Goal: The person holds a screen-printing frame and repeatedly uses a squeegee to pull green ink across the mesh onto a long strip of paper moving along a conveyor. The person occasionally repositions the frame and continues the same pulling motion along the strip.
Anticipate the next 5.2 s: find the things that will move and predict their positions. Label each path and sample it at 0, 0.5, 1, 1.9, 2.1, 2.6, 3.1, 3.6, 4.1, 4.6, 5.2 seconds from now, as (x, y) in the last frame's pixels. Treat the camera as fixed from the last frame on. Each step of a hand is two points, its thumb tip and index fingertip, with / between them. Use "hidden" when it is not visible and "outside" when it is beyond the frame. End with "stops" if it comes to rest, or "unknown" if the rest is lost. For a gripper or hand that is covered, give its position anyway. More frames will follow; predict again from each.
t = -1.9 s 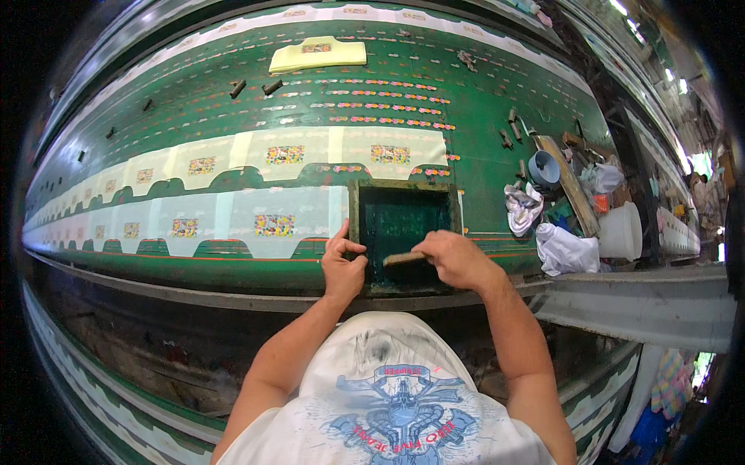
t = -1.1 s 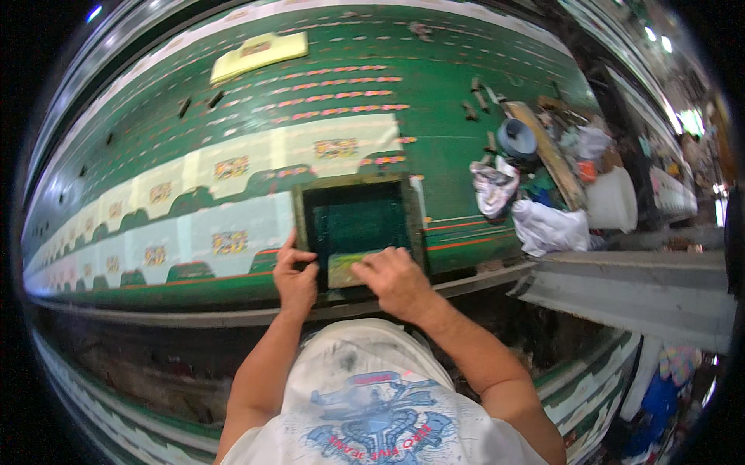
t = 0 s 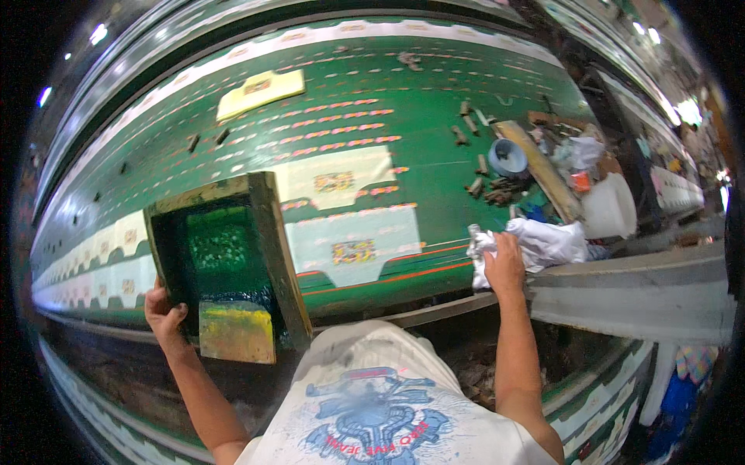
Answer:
wooden screen-printing frame with green mesh: (227, 265) (269, 308) (264, 329) (255, 337) (267, 330) (280, 306) (287, 306) (373, 348) (490, 423) outside outside
yellow-stained wooden squeegee: (236, 332) (251, 372) (225, 390) (207, 385) (212, 382) (241, 375) (241, 359) (292, 357) (457, 403) (513, 436) outside
small stained white rag: (482, 253) (464, 273) hidden hidden hidden (432, 235) (458, 137) (458, 137) (458, 137) (458, 137) hidden
left hand: (180, 308)/(165, 293) (200, 331)/(182, 299) (204, 327)/(190, 302) (197, 324)/(187, 274) (196, 318)/(186, 261) (203, 313)/(194, 259) (215, 294)/(213, 242) (318, 298)/(352, 246) (515, 377)/(553, 373) (548, 440)/(564, 450) (532, 462)/outside
right hand: (487, 250)/(495, 236) (475, 272)/(471, 262) (330, 297)/(316, 283) (299, 287)/(292, 276) (316, 295)/(307, 283) (442, 197)/(417, 194) (394, 304)/(391, 288) (362, 399)/(370, 382) (406, 451)/(418, 439) outside/(438, 463) outside

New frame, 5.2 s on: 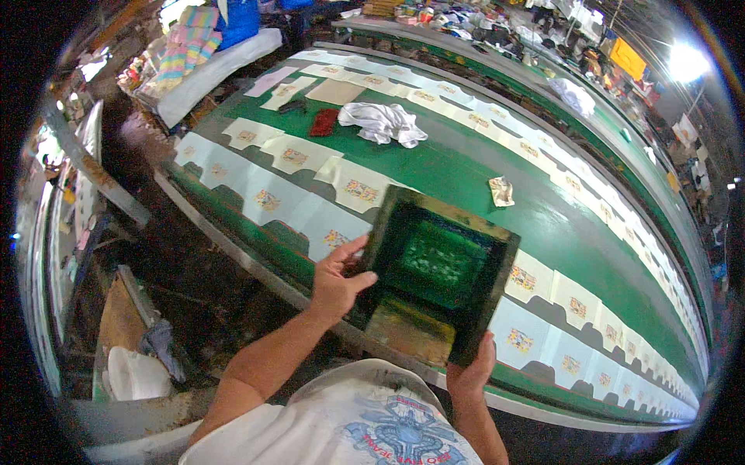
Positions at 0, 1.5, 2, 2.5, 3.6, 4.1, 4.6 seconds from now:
wooden screen-printing frame with green mesh: (435, 273) (346, 202) (273, 176) (238, 151) (143, 143) (141, 139) (126, 134)
yellow-stained wooden squeegee: (409, 334) (330, 260) (269, 224) (237, 188) (142, 157) (143, 149) (134, 134)
left hand: (373, 277)/(368, 238) (289, 215)/(289, 188) (227, 195)/(223, 173) (193, 173)/(187, 155) (127, 159)/(123, 154) (122, 153)/(115, 150) (119, 148)/(110, 151)
right hand: (491, 332)/(476, 322) (386, 268)/(405, 254) (310, 241)/(337, 207) (277, 192)/(303, 178) (164, 136)/(168, 140) (168, 133)/(170, 136) (144, 119)/(145, 123)

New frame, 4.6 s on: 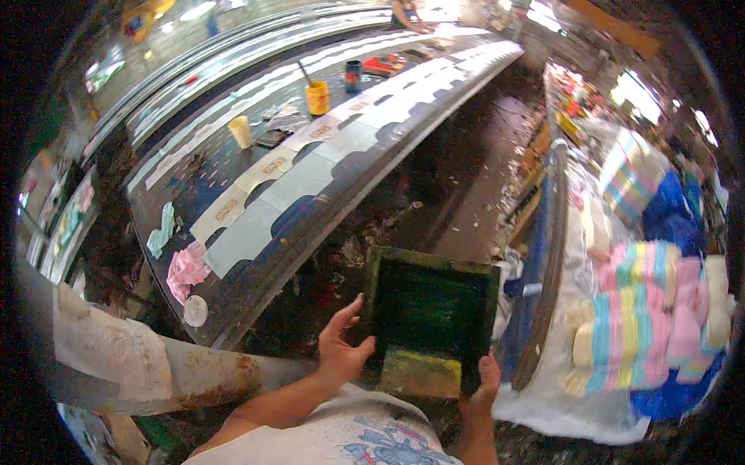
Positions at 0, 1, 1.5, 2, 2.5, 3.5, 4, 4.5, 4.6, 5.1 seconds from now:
wooden screen-printing frame with green mesh: (431, 317) (451, 149) (491, 109) (493, 85) (494, 73) (468, 61) stops
yellow-stained wooden squeegee: (420, 373) (457, 184) (493, 132) (498, 101) (501, 87) (477, 73) (480, 74) (480, 75) (479, 76) (480, 69)
left hand: (368, 340)/(356, 300) (423, 168)/(420, 154) (467, 115)/(460, 104) (475, 96)/(469, 86) (483, 83)/(476, 74) (466, 75)/(460, 70) (469, 76)/(467, 73) stops
right hand: (480, 359)/(475, 345) (492, 184)/(480, 185) (516, 136)/(508, 139) (516, 97)/(510, 100) (511, 84)/(505, 86) (479, 69)/(475, 70) (481, 72)/(478, 73) (481, 74)/(478, 74) (481, 73)/(478, 74) (486, 72)/(481, 68)

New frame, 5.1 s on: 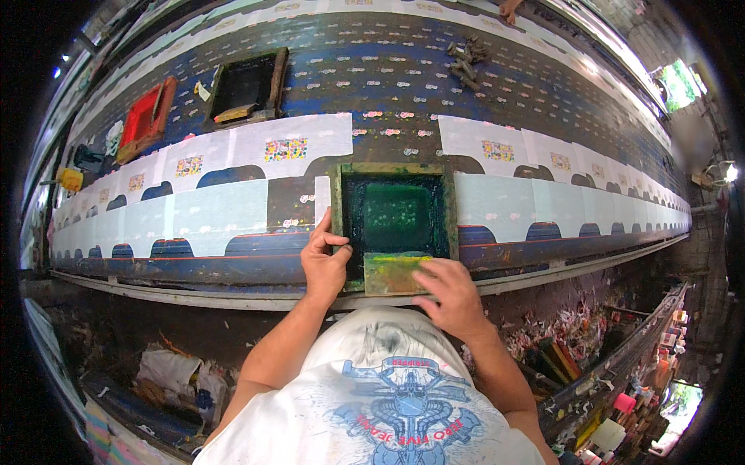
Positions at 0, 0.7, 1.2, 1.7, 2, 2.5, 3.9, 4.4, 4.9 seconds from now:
dark green ink jar with red label: (88, 157) (88, 157) (88, 157) (88, 157) (88, 157) (88, 157) (36, 219) (79, 293) (210, 267)
left hand: (345, 248)/(343, 246) (356, 242)/(353, 235) (314, 252)/(305, 232) (173, 290)/(170, 287) (131, 294)/(127, 290) (102, 208)/(84, 208) unknown
right hand: (420, 296)/(421, 271) (411, 293)/(402, 277) (319, 312)/(309, 304) (233, 326)/(223, 319) (204, 300)/(195, 295) (204, 275)/(206, 261) (214, 262)/(218, 253) (251, 336)/(248, 328) (333, 360)/(333, 352)

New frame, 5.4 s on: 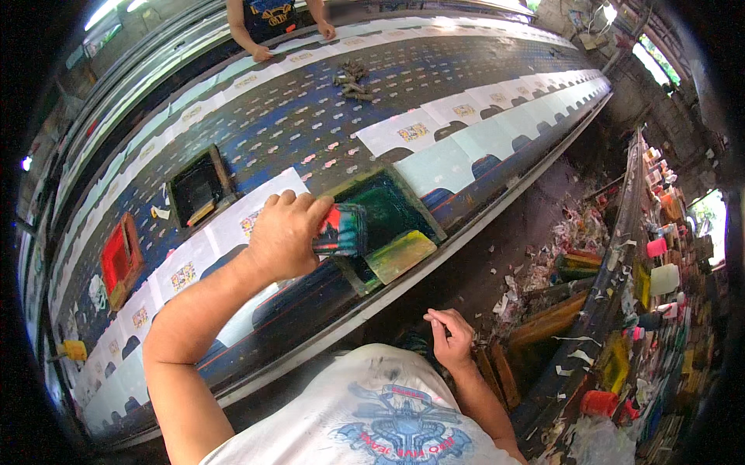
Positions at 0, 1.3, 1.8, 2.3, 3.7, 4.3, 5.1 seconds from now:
dark green ink jar with red label: (333, 230) (361, 218) (351, 227) (360, 224) (360, 206) (339, 222) (365, 203)
left hand: (308, 249)/(326, 199) (336, 234)/(339, 204) (329, 244)/(329, 211) (338, 240)/(340, 206) (342, 222)/(349, 193) (320, 238)/(322, 202) (348, 217)/(357, 185)
right hand: (434, 318)/(431, 310) (491, 259)/(489, 251) (489, 257)/(488, 251) (492, 260)/(490, 253) (495, 259)/(493, 252) (483, 257)/(481, 251) (489, 254)/(487, 247)

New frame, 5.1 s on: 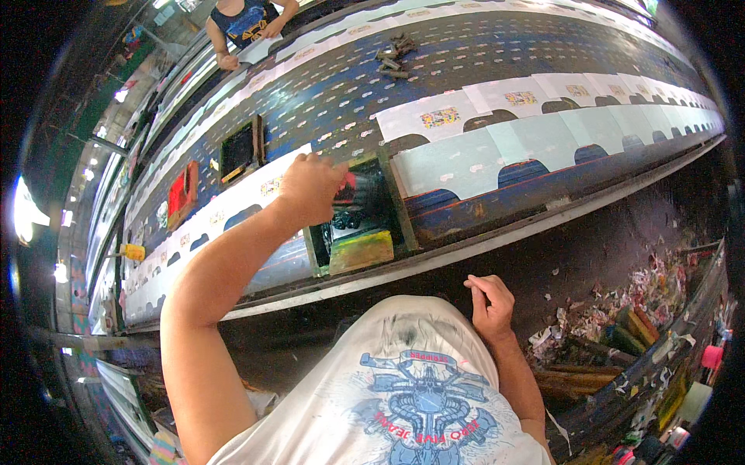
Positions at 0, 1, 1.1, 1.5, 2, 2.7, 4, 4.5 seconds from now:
dark green ink jar with red label: (352, 191) (335, 193) (326, 193) (302, 234) (308, 263) (293, 187) (638, 443) (638, 440)
left hand: (320, 203)/(341, 172) (304, 207)/(319, 174) (301, 209)/(312, 178) (305, 243)/(303, 233) (274, 261)/(324, 244) (297, 223)/(315, 168) (438, 273)/(442, 271) (423, 291)/(424, 285)

